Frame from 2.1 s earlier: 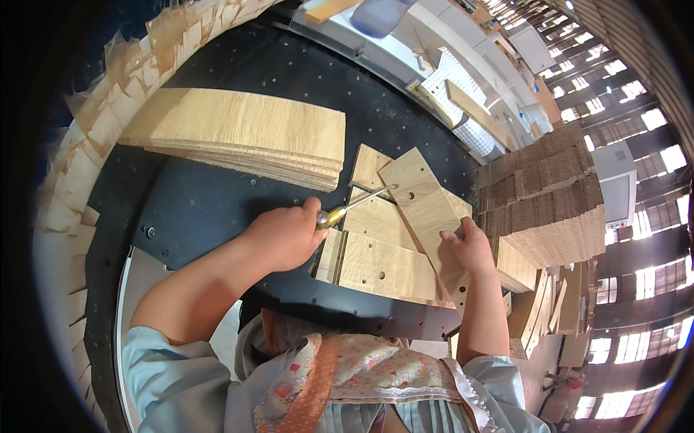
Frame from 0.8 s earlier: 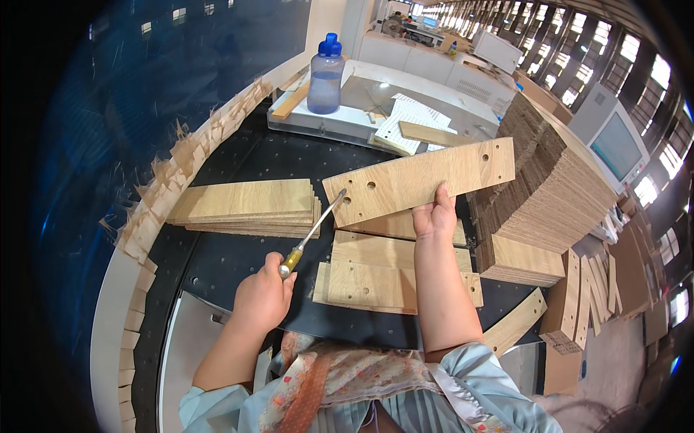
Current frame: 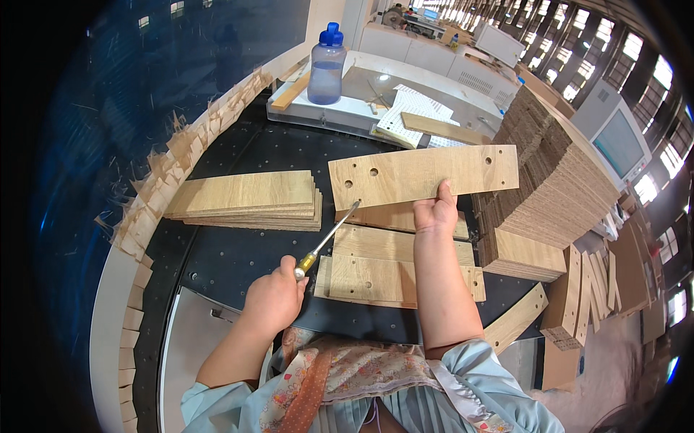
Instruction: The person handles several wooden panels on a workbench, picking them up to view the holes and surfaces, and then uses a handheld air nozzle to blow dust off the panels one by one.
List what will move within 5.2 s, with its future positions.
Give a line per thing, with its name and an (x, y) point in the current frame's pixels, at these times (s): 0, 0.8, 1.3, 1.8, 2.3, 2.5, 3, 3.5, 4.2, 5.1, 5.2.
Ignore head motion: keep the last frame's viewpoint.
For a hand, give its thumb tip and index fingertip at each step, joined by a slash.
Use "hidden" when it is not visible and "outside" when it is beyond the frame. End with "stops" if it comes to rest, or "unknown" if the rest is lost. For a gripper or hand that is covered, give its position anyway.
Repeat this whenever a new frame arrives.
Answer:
brass air blow gun with long nozzle: (308, 262) (304, 268) (305, 263) (304, 262) (257, 262) (217, 262) (180, 288) (197, 321) (232, 329) (227, 312) (227, 312)
light wooden panel with drilled holes: (425, 174) (431, 170) (451, 170) (448, 171) (439, 171) (437, 174) (433, 184) (444, 204) (427, 200) (399, 268) (405, 270)
left hand: (304, 281)/(289, 270) (301, 287)/(289, 273) (302, 281)/(289, 267) (300, 280)/(286, 266) (261, 274)/(257, 264) (221, 269)/(221, 257) (186, 294)/(183, 284) (203, 321)/(198, 315) (240, 337)/(242, 340) (336, 302)/(343, 248) (337, 304)/(348, 248)
right hand: (446, 178)/(451, 170) (463, 180)/(457, 167) (474, 180)/(482, 168) (476, 180)/(484, 167) (479, 183)/(472, 169) unknown

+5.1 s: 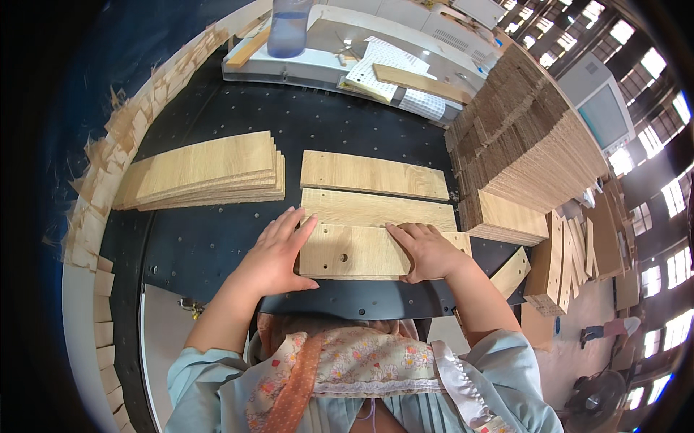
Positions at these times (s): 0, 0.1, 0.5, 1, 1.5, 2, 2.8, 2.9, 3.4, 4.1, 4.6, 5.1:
brass air blow gun with long nozzle: (194, 307) (194, 307) (194, 307) (194, 307) (194, 307) (194, 307) (194, 307) (194, 307) (194, 307) (194, 307) (187, 304) (152, 285)
light wooden panel with drilled holes: (385, 251) (385, 251) (401, 249) (420, 226) (418, 217) (392, 192) stops
light wooden panel with drilled holes: (376, 255) (376, 255) (376, 255) (376, 255) (378, 259) (379, 258) (389, 260) (392, 258) (379, 225) (372, 210) (382, 210) (372, 211)
left hand: (309, 282)/(313, 219) (311, 282)/(318, 218) (312, 273)/(327, 215) (312, 266)/(300, 199) (312, 281)/(320, 227) (313, 289)/(319, 239) (314, 281)/(325, 229) (315, 276)/(327, 224) (288, 301)/(287, 258) (214, 335)/(200, 331) (212, 315)/(209, 315) (196, 331)/(193, 322)
right hand: (406, 278)/(390, 226) (405, 277)/(390, 227) (420, 275)/(418, 229) (436, 262)/(449, 214) (436, 254)/(448, 206) (403, 221)/(401, 175) (403, 287)/(393, 233) (405, 284)/(397, 233) (391, 258)/(393, 202) (382, 247)/(383, 188) (390, 252)/(390, 189) (384, 248)/(382, 186)

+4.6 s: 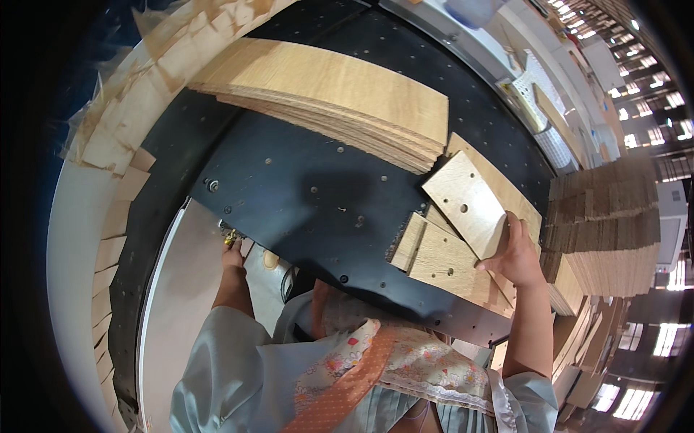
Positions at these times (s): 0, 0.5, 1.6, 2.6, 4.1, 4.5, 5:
brass air blow gun with long nozzle: (230, 237) (250, 278) (555, 228) (556, 380) (377, 406) (366, 379) (351, 361)
light wooden panel with drilled holes: (483, 222) (477, 219) (479, 221) (567, 175) (486, 185) stops
left hand: (236, 239)/(233, 236) (224, 265)/(223, 253) (375, 201)/(366, 178) (335, 291)/(324, 276) (284, 313)/(266, 295) (290, 314)/(272, 300) (292, 315)/(275, 303)
right hand: (480, 269)/(509, 212) (477, 263)/(505, 206) (470, 261)/(499, 209) (548, 202)/(585, 175) (515, 192)/(514, 175) (510, 193)/(510, 177) (510, 197)/(512, 179)

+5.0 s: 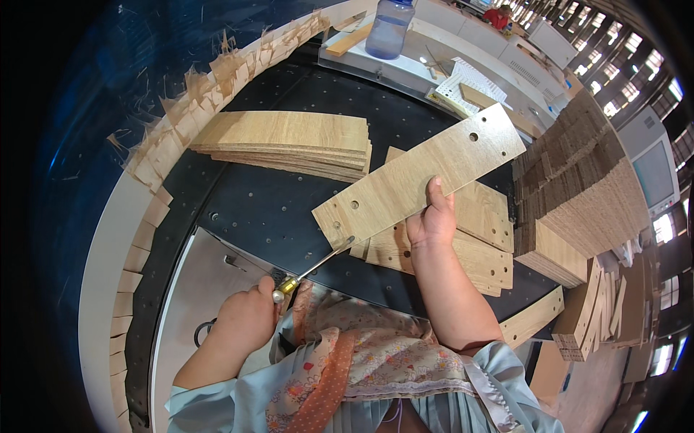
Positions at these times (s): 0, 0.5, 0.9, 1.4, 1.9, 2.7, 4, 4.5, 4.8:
brass air blow gun with long nozzle: (288, 286) (207, 246) (186, 218) (191, 228) (194, 233) stops
light wooden panel with drilled holes: (421, 178) (423, 189) (429, 185) (459, 184) (475, 206) (456, 206) (461, 243) (445, 197) (449, 189)
small stack of drilled wooden panels: (412, 251) (412, 251) (412, 251) (412, 251) (412, 251) (412, 251) (430, 313) (443, 304) (454, 291)
left hand: (276, 305)/(262, 293) (219, 251)/(221, 244) (200, 220)/(198, 214) (200, 233)/(198, 227) (263, 307)/(259, 304) (338, 293)/(340, 281) (401, 270)/(430, 236) (368, 223)/(397, 178) (362, 225)/(389, 174)
right hand: (436, 177)/(440, 165) (460, 181)/(447, 168) (467, 179)/(455, 166) (490, 180)/(484, 165) (486, 208)/(484, 195) (460, 235)/(459, 190) (436, 330)/(440, 297) (458, 329)/(463, 288) (472, 316)/(473, 277)

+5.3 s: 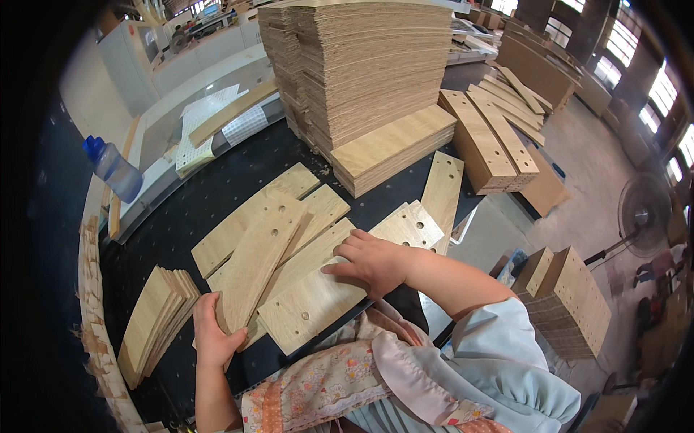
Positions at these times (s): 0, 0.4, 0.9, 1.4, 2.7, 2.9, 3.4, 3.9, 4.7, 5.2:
light wooden panel with drilled holes: (257, 258) (263, 273) (263, 271) (263, 269) (263, 269) (263, 269) (263, 269) (263, 269) (263, 269) (252, 284)
small stack of drilled wooden panels: (347, 276) (344, 279) (244, 169) (263, 181) (234, 198) (246, 169) (392, 126) (493, 119) (483, 126) (487, 131)
left hand: (240, 331)/(216, 296) (248, 318)/(230, 280) (276, 255)/(261, 224) (299, 250)/(287, 232) (235, 226)/(248, 192) (279, 195)/(266, 174) (430, 203)/(415, 170) (362, 282)/(356, 248) (343, 278)/(333, 247) (270, 334)/(234, 300)
right hand: (371, 289)/(327, 271) (366, 293)/(325, 283) (308, 225)/(274, 189) (314, 232)/(307, 215) (336, 273)/(339, 219) (337, 266)/(350, 199) (424, 242)/(465, 194) (501, 163)/(520, 147) (473, 151)/(496, 126) (298, 279)/(267, 258)

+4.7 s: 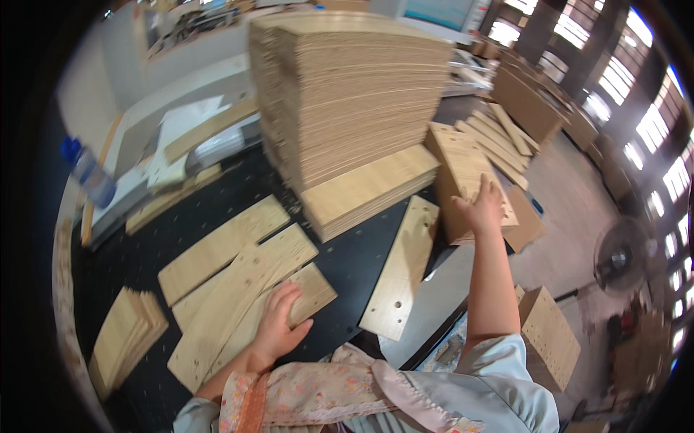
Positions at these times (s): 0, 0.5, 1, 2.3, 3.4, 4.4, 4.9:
light wooden panel with drilled holes: (222, 314) (217, 320) (211, 325) (233, 303) (252, 296) (260, 318) (256, 321)
light wooden panel with drilled holes: (173, 197) (173, 197) (173, 197) (181, 198) (209, 202) (225, 260) (232, 259)
left hand: (309, 323)/(301, 292) (235, 365)/(201, 327) (223, 361)/(199, 324) (177, 220)/(160, 205) (206, 233)/(201, 193) (226, 293)/(210, 245) (220, 272)/(208, 254)
right hand: (457, 203)/(485, 178) (265, 317)/(235, 293) (267, 319)/(223, 289) (267, 333)/(243, 298) (267, 336)/(241, 300) (266, 333)/(239, 299) (271, 339)/(247, 302)

